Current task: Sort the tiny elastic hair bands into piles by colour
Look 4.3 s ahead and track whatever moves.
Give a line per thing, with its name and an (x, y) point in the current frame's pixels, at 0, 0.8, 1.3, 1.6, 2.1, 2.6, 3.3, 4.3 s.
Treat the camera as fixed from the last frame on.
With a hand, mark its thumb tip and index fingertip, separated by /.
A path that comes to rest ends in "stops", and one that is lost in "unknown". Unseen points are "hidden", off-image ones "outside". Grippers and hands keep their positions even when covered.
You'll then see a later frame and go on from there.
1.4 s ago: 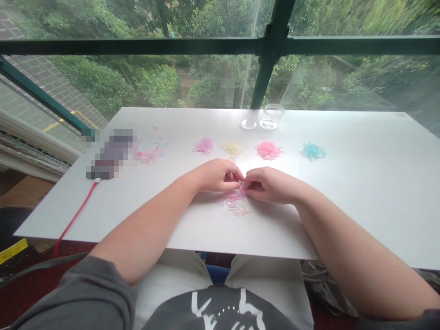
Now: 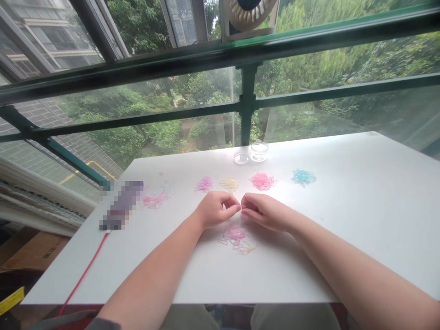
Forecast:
pale pink elastic hair band: (241, 210) (241, 206) (242, 197) (240, 203) (238, 202) (239, 200) stops
left hand: (238, 209)/(239, 211) (240, 209)/(239, 211) (236, 199)/(232, 203) (240, 204)/(235, 207) (236, 207)/(232, 208) (222, 187)/(223, 190) (234, 198)/(234, 200) (234, 198)/(234, 200)
right hand: (246, 211)/(248, 213) (245, 209)/(245, 211) (251, 196)/(252, 200) (246, 202)/(246, 205) (248, 197)/(249, 200) (244, 204)/(245, 208) (246, 198)/(246, 201) (246, 198)/(247, 201)

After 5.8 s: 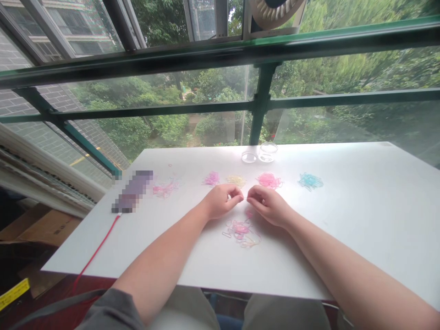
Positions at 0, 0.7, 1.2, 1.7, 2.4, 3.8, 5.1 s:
pale pink elastic hair band: (245, 199) (260, 184) hidden hidden hidden hidden hidden
left hand: (241, 198)/(241, 201) (237, 194)/(236, 197) (235, 184)/(235, 185) (232, 184)/(236, 180) (243, 208)/(247, 206) (240, 213)/(242, 216) (239, 205)/(240, 203)
right hand: (251, 201)/(250, 202) (261, 187)/(263, 192) (253, 201)/(253, 205) (255, 204)/(250, 207) (252, 209)/(252, 211) (257, 205)/(254, 207) (259, 210)/(260, 213)

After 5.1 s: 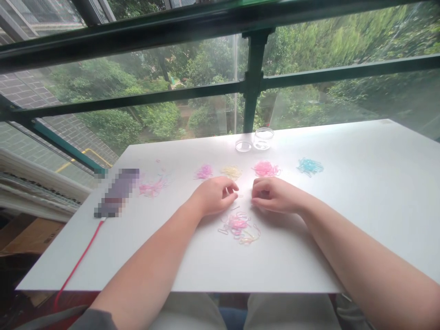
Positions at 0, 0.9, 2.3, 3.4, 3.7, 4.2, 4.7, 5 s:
translucent elastic hair band: hidden (242, 194) (241, 194) (243, 194) (243, 193) (243, 183) (240, 188) (238, 184)
left hand: (235, 198)/(236, 195) (239, 195)/(239, 197) (237, 196)/(236, 199) (239, 193)/(235, 197) (238, 193)/(236, 195) (238, 186)/(237, 186) (235, 186)/(234, 186) (234, 186)/(232, 185)
right hand: (256, 202)/(257, 204) (248, 196)/(248, 199) (249, 193)/(249, 196) (247, 195)/(250, 197) (246, 193)/(249, 195) (246, 189)/(249, 189) (244, 189)/(245, 190) (242, 188)/(243, 190)

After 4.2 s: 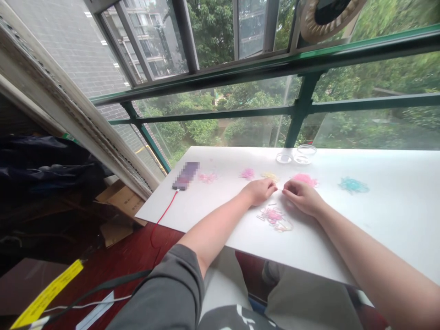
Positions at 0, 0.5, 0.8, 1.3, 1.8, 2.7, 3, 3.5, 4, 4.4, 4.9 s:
left hand: (275, 192)/(273, 193) (273, 191)/(270, 192) (272, 191)/(269, 191) (270, 191)/(267, 191) (270, 188)/(268, 190) (271, 186)/(269, 191) (268, 185)/(266, 188) (264, 177)/(263, 179) (268, 181)/(267, 182) (262, 176)/(270, 177) (270, 179)/(276, 178)
right hand: (283, 195)/(286, 197) (280, 195)/(281, 197) (278, 194)/(279, 196) (276, 194)/(276, 196) (282, 190)/(282, 191) (282, 193)/(283, 195) (287, 197)/(286, 198) (295, 217)/(293, 212) (293, 211)/(293, 211) (291, 199)/(290, 201) (287, 187)/(290, 193)

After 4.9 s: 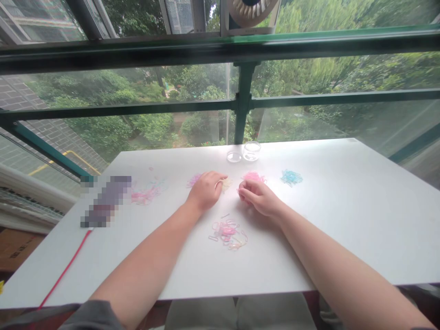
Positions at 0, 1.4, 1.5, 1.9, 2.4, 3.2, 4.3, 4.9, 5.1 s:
left hand: (221, 183)/(228, 179) (214, 181)/(220, 177) (213, 181)/(220, 176) (214, 181)/(221, 173) (216, 183)/(225, 180) (217, 184)/(224, 172) (233, 198)/(235, 196) (231, 192)/(232, 192) (231, 192)/(231, 192)
right hand: (239, 190)/(242, 195) (236, 197)/(240, 199) (236, 197)/(240, 198) (236, 197)/(239, 198) (236, 197)/(239, 199) (237, 197)/(239, 199) (236, 196)/(239, 198) (238, 199)/(239, 199) (239, 202)/(243, 204)

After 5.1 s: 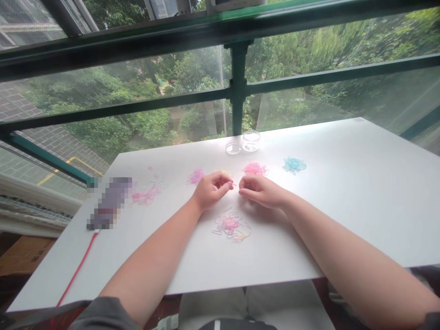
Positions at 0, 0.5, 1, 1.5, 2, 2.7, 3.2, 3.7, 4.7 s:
pink elastic hair band: (236, 187) (239, 187) (240, 179) (238, 186) (239, 189) (236, 185) (237, 185) (237, 187) (236, 183)
right hand: (241, 194)/(245, 196) (241, 190)/(244, 192) (249, 180)/(253, 182) (241, 186)/(244, 188) (241, 191)/(242, 190) (246, 186)/(247, 187) (243, 188)/(244, 188) (240, 190)/(240, 190) (242, 187)/(243, 189)

